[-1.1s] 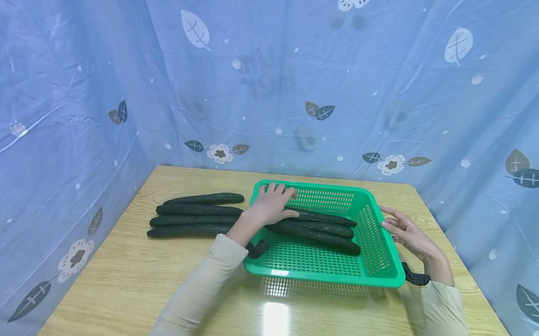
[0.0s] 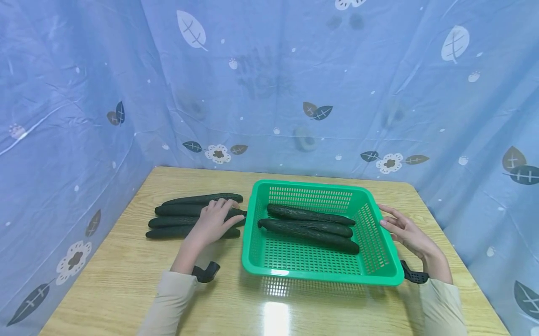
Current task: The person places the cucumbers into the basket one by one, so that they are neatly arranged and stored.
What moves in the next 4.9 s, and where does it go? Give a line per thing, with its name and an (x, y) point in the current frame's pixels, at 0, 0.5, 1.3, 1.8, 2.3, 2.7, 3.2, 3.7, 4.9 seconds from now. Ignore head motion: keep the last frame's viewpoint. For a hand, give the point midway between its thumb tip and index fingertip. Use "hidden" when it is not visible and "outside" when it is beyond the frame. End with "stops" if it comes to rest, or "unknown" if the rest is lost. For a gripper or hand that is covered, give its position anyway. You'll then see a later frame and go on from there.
dark green cucumber: (192, 231) (192, 231) (193, 231) (193, 232) (196, 226) (194, 224) (198, 218) (217, 216) (277, 215)
left hand: (242, 213) (226, 221) (213, 233) (213, 232) (213, 225) (212, 223) (219, 218) (239, 216) (295, 219)

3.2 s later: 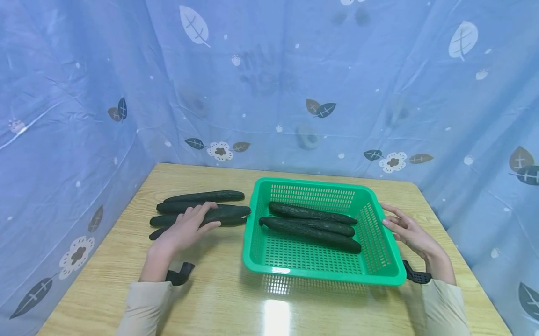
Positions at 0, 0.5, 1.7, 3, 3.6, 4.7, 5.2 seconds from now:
dark green cucumber: (199, 216) (218, 214) (278, 213) (314, 229) (317, 233) (321, 241) (321, 241)
left hand: (220, 216) (241, 214) (297, 218) (337, 234) (341, 238) (339, 244) (340, 244)

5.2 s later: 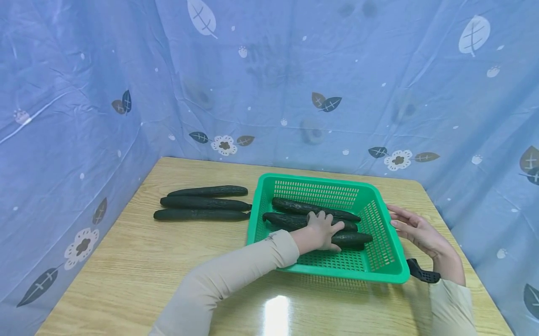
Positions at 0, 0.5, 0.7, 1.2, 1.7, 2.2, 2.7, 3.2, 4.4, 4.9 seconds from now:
dark green cucumber: (324, 238) (325, 241) (325, 246) (324, 257) stops
left hand: (343, 242) (339, 245) (336, 246) (326, 242) (318, 229) (301, 216) (275, 206) (243, 206) (210, 216) (212, 213)

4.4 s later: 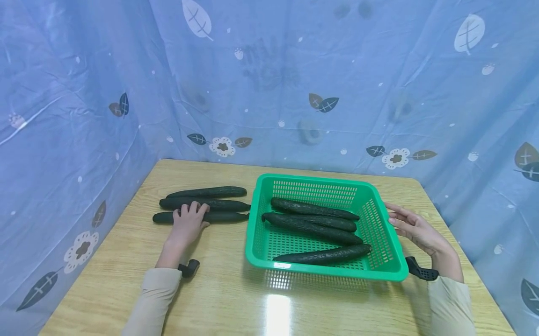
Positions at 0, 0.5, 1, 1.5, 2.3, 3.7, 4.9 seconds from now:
dark green cucumber: (200, 217) (202, 214) (199, 206) (197, 203) (232, 216) (301, 234) (315, 242)
left hand: (209, 217) (211, 214) (207, 207) (206, 204) (241, 216) (317, 239) (329, 246)

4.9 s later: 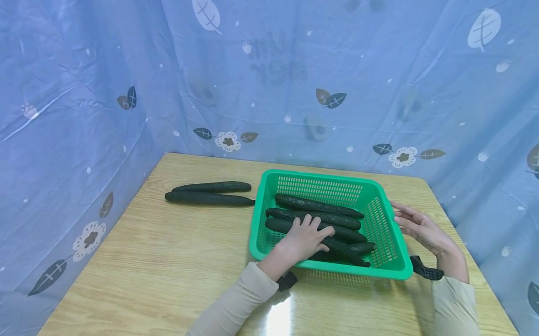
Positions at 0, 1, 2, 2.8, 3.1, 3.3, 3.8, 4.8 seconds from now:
left hand: (333, 244) (328, 249) (320, 237) (270, 204) (250, 199) (242, 197) (224, 197) (217, 200)

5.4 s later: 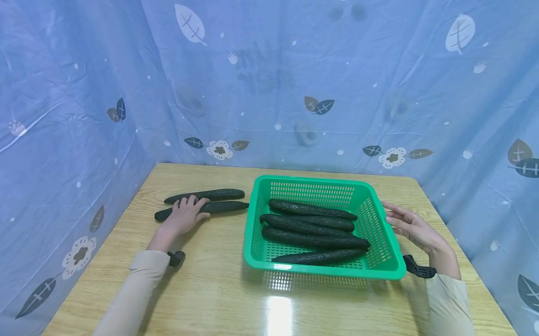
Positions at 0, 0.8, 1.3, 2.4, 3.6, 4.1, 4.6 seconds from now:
dark green cucumber: (201, 208) (200, 195) (196, 188) (237, 185) (294, 186) (313, 196) (315, 204)
left hand: (210, 208) (211, 195) (205, 186) (247, 186) (306, 187) (325, 195) (327, 201)

